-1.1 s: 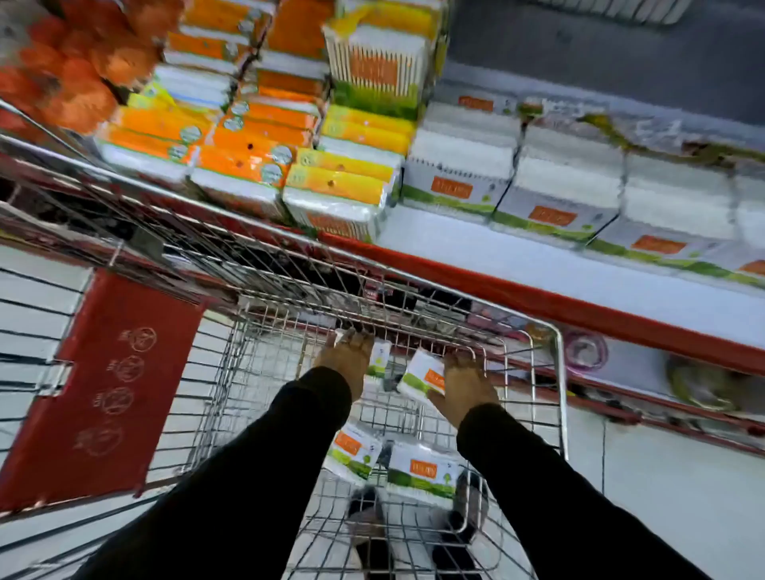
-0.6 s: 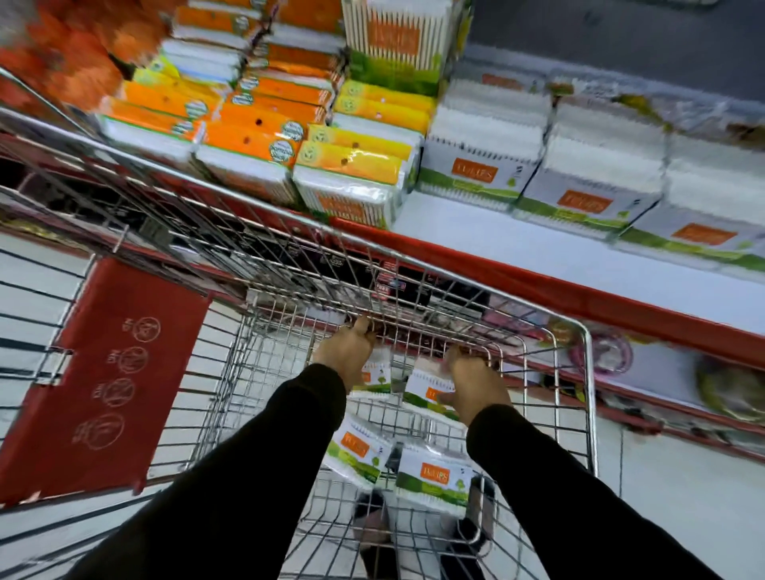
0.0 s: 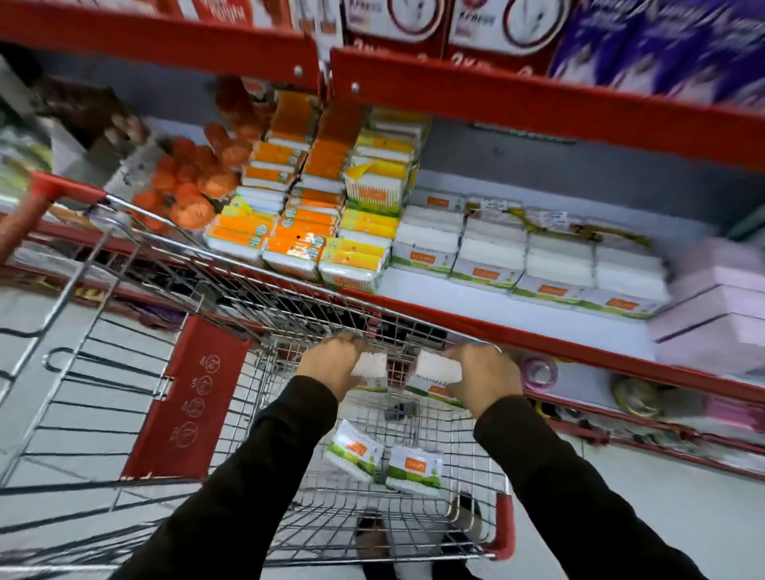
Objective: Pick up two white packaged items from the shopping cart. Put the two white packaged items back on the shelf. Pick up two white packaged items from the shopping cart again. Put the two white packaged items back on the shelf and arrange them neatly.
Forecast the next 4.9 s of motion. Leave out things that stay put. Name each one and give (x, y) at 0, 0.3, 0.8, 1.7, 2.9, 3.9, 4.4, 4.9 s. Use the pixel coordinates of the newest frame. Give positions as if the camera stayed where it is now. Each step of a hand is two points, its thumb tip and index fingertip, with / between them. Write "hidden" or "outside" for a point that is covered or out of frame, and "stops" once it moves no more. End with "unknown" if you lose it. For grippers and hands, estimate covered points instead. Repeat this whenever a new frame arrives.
white cotton swab pack with orange and green label: (369, 371) (432, 300) (436, 285) (419, 280) stops
white cotton swab pack with orange and green label: (438, 377) (509, 300) (482, 292) (489, 294) stops
white cotton swab pack with orange and green label: (354, 451) (354, 451) (354, 451) (369, 454) (423, 387) (581, 313) (570, 310) (566, 303)
white cotton swab pack with orange and green label: (415, 469) (415, 469) (415, 469) (410, 462) (512, 394) (630, 325) (641, 329) (634, 320)
left hand: (367, 373)/(369, 339) (422, 305)/(431, 264) (411, 283)/(433, 257) (355, 449)/(369, 410) (415, 396)/(417, 357) (557, 306)/(576, 285) (558, 309)/(548, 328) (556, 287)/(553, 312)
right hand: (453, 382)/(447, 356) (526, 312)/(525, 275) (511, 298)/(498, 279) (421, 465)/(419, 437) (531, 412)/(519, 367) (664, 335)/(639, 307) (694, 341)/(641, 354) (688, 315)/(637, 324)

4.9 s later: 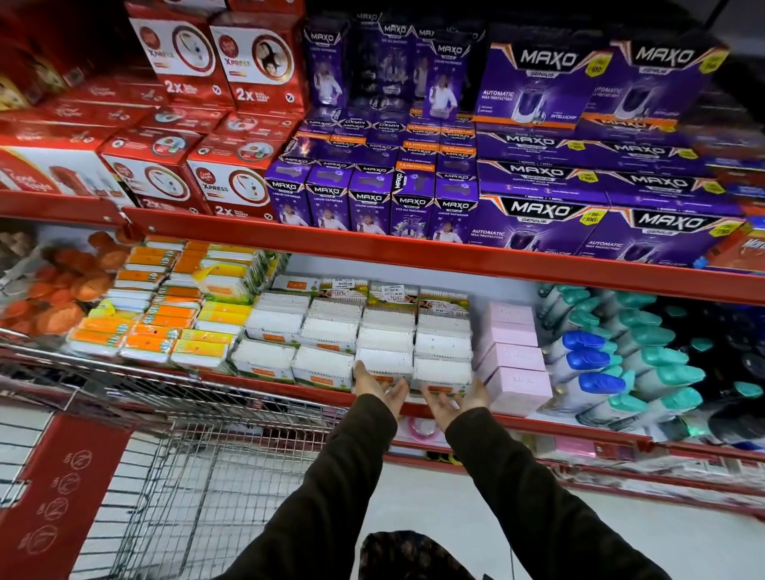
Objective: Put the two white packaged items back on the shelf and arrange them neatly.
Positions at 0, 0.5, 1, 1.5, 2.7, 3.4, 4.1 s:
left hand: (364, 358)/(380, 376) (354, 360)/(370, 377) (340, 366)/(360, 385) (293, 350)/(306, 366) (233, 340)/(249, 353) (256, 343)/(260, 358) (263, 344)/(263, 354)
right hand: (471, 370)/(448, 380) (470, 372)/(455, 382) (451, 374)/(434, 387) (412, 361)/(390, 380) (353, 348)/(335, 375) (335, 349)/(327, 379) (338, 342)/(330, 367)

